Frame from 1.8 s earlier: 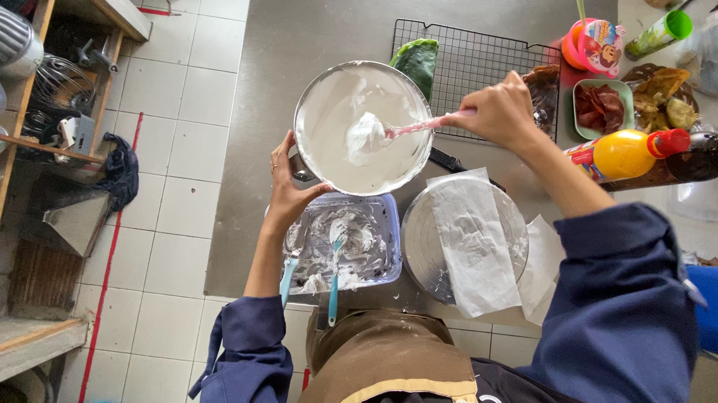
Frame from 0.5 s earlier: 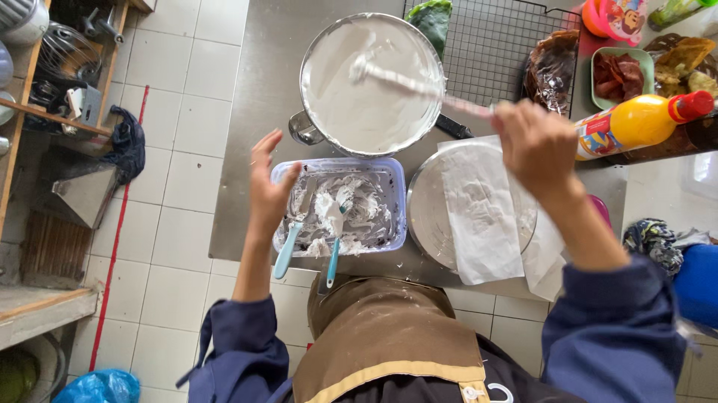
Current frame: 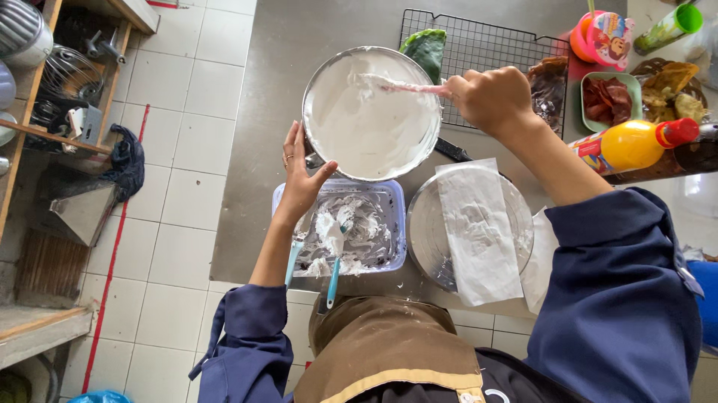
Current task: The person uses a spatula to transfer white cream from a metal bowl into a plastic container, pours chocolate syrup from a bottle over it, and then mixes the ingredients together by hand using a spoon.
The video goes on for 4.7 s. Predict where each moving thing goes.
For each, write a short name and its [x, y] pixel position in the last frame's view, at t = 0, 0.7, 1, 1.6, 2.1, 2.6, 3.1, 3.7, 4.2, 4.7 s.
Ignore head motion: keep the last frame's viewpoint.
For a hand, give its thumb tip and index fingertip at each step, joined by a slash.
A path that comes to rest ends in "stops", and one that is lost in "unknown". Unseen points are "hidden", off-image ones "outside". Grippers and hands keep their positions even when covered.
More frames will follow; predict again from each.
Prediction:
pink spatula: [413, 88] [402, 117] [387, 200] [435, 99] [420, 95] [394, 143] [419, 179] [439, 103] [417, 128] [382, 221]
left hand: [339, 165]/[300, 125] [314, 166]/[287, 127] [253, 172]/[243, 146] [342, 171]/[302, 124] [345, 175]/[304, 125] [281, 174]/[252, 135] [285, 171]/[259, 140] [350, 174]/[308, 126] [295, 177]/[264, 145] [258, 170]/[242, 147]
right hand: [443, 91]/[460, 93] [458, 130]/[457, 135] [443, 216]/[443, 210] [483, 122]/[495, 122] [453, 97]/[461, 95] [467, 165]/[462, 154] [462, 190]/[462, 182] [468, 115]/[476, 124] [470, 152]/[468, 149] [430, 236]/[428, 223]

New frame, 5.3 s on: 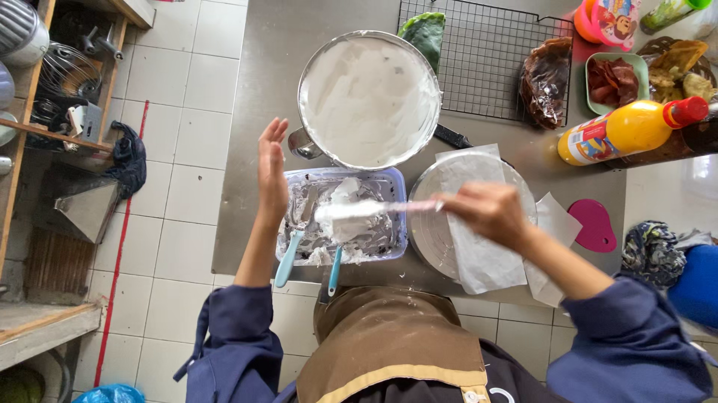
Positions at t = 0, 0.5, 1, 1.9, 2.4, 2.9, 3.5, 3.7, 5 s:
pink spatula: [387, 207] [349, 144] [362, 41] [411, 142] [373, 98] [380, 132] [379, 221] [375, 220] [377, 97]
left hand: [276, 145]/[277, 120] [280, 118]/[287, 110] [286, 113]/[293, 115] [281, 115]/[287, 118] [286, 111]/[290, 113] [288, 112]/[293, 108] [199, 143]/[197, 117] [197, 150]/[197, 126] [334, 153]/[312, 106]
right hand: [441, 209]/[435, 198] [385, 131]/[385, 112] [401, 33]/[406, 25] [450, 129]/[458, 126] [415, 105]/[420, 106] [424, 148]/[415, 153] [439, 236]/[435, 234] [423, 243]/[422, 234] [414, 100]/[419, 95]

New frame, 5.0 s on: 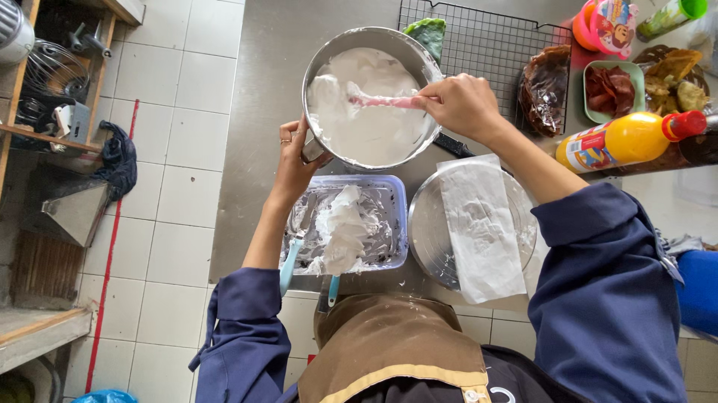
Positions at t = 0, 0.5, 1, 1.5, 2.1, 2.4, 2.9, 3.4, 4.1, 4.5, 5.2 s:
pink spatula: [376, 101] [399, 100] [374, 221] [408, 164] [410, 164] [412, 160] [422, 146] [445, 83] [391, 108] [404, 154] [419, 104]
teal-handled spatula: [335, 273] [335, 273] [335, 273] [329, 268] [327, 255] [321, 252] [329, 281] [326, 292] stops
left hand: [332, 158]/[309, 110] [333, 154]/[305, 106] [267, 154]/[259, 128] [329, 295]/[325, 307] [324, 273]/[331, 287] [314, 261]/[328, 274] [329, 315]/[328, 330] [305, 251]/[291, 241] [315, 161]/[303, 121] [302, 169]/[274, 123] [314, 167]/[293, 123]
right hand: [413, 104]/[419, 99] [449, 123]/[446, 131] [426, 238]/[423, 230] [453, 201]/[455, 187] [452, 200]/[457, 185] [454, 200]/[458, 183] [470, 186]/[474, 172] [484, 108]/[499, 118] [440, 118]/[446, 129] [457, 181]/[465, 179] [474, 140]/[477, 140]

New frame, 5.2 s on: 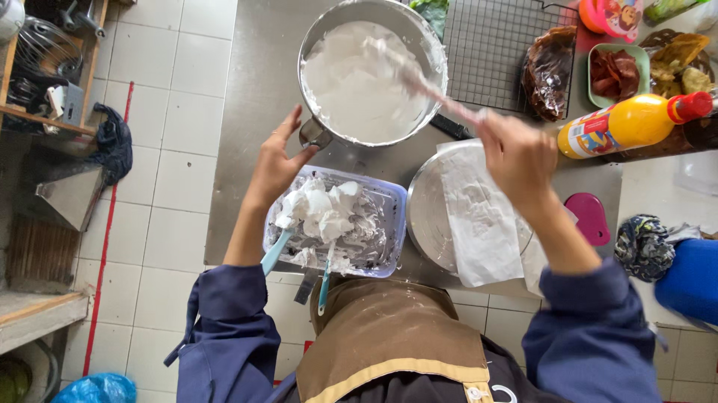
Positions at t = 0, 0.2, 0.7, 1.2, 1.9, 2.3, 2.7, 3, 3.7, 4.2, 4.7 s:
pink spatula: [426, 87] [424, 81] [380, 84] [406, 98] [376, 212] [415, 78] [393, 49] [393, 73] [385, 192] [368, 219] [402, 87]
left hand: [318, 149]/[297, 103] [325, 146]/[308, 101] [325, 154]/[313, 108] [321, 151]/[300, 100] [255, 158]/[243, 116] [324, 157]/[299, 101] [324, 149]/[308, 104] [318, 152]/[306, 105] [272, 157]/[243, 114] [275, 152]/[263, 118] [316, 137]/[301, 124]
right hand: [480, 126]/[483, 126] [450, 83]/[463, 94] [419, 84]/[424, 81] [462, 115]/[462, 111] [428, 226]/[435, 216] [484, 93]/[483, 85] [426, 45]/[429, 44] [425, 69]/[426, 64] [429, 214]/[429, 203] [419, 229]/[412, 218] [441, 101]/[452, 96]

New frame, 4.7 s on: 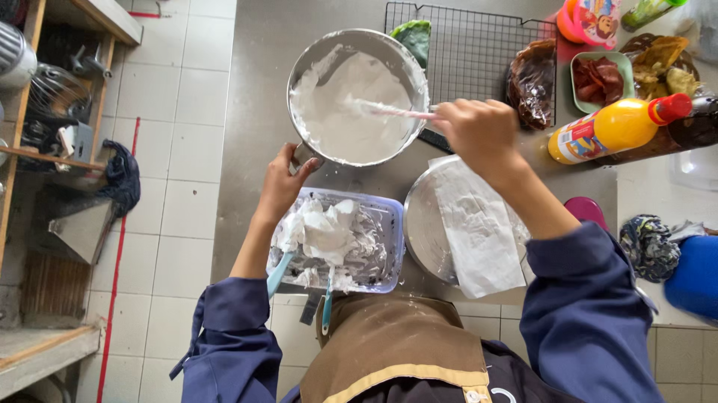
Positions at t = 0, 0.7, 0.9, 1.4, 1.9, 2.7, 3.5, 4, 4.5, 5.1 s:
pink spatula: [393, 111] [376, 96] stops
metal mixing bowl: [358, 97] [322, 90] [306, 84] stops
clear lavender plastic container: [335, 241] [337, 237] [335, 241] [330, 238] [325, 235] [307, 232] [297, 240] [549, 247] [593, 265] [664, 252]
teal-handled spatula: [330, 291] [330, 291] [330, 291] [330, 291] [330, 291] [316, 297] [324, 324] [606, 335] [602, 319] [593, 305]
light blue-handled palette knife: [286, 257] [286, 257] [286, 257] [286, 257] [276, 262] [267, 270] [264, 308] [624, 309] [599, 280] [711, 287]
left hand: [317, 161]/[302, 149] [281, 146]/[269, 147] [279, 169]/[259, 160] [262, 224]/[264, 232] [260, 225]/[264, 227] [239, 227]/[236, 235] [216, 264]/[218, 266] [424, 229]/[423, 235] [518, 241]/[505, 243] [570, 264]/[557, 229]
right hand: [431, 120]/[442, 115] [389, 285]/[393, 272] [389, 292]/[392, 289] [391, 295]/[381, 284] [414, 298]/[394, 287] [524, 282]/[515, 268] [491, 229]/[500, 214] [632, 281]/[616, 253] [657, 299]/[641, 280] [657, 217]/[688, 204]

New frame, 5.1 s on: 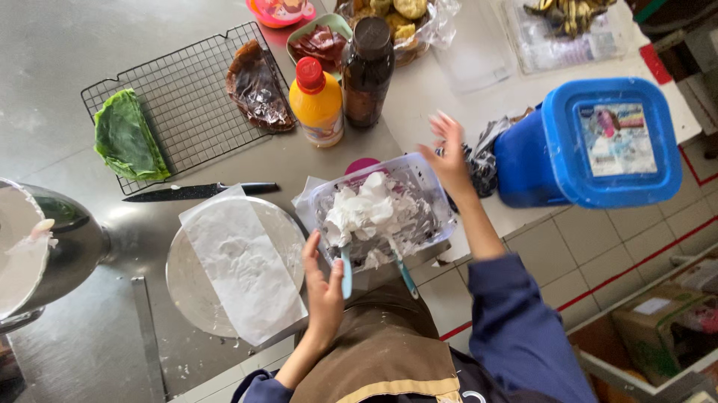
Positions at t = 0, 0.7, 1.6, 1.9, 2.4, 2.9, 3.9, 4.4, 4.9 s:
clear lavender plastic container: [381, 215] [404, 221] stops
dark chocolate syrup bottle: [367, 76] [414, 104] [366, 237] [383, 242] [388, 277] [355, 271] [268, 189] [292, 176] [298, 160]
dark bottle cap: [371, 35] [443, 61] [449, 207] [450, 214] [455, 192] [467, 174] [477, 182] [475, 187] [469, 190]
left hand: [341, 262]/[317, 234] [363, 217]/[323, 180] [364, 259]/[345, 214] [358, 283]/[344, 219] [367, 325]/[373, 247] [341, 307]/[331, 242] [275, 203]/[300, 188] [314, 201]/[360, 197] [322, 187]/[387, 198]
right hand: [420, 148]/[441, 116] [409, 151]/[469, 73] [440, 223]/[441, 185] [440, 228]/[436, 194] [485, 198]/[435, 183] [498, 162]/[458, 154] [507, 166]/[474, 165] [503, 171]/[470, 171] [496, 172]/[464, 176]

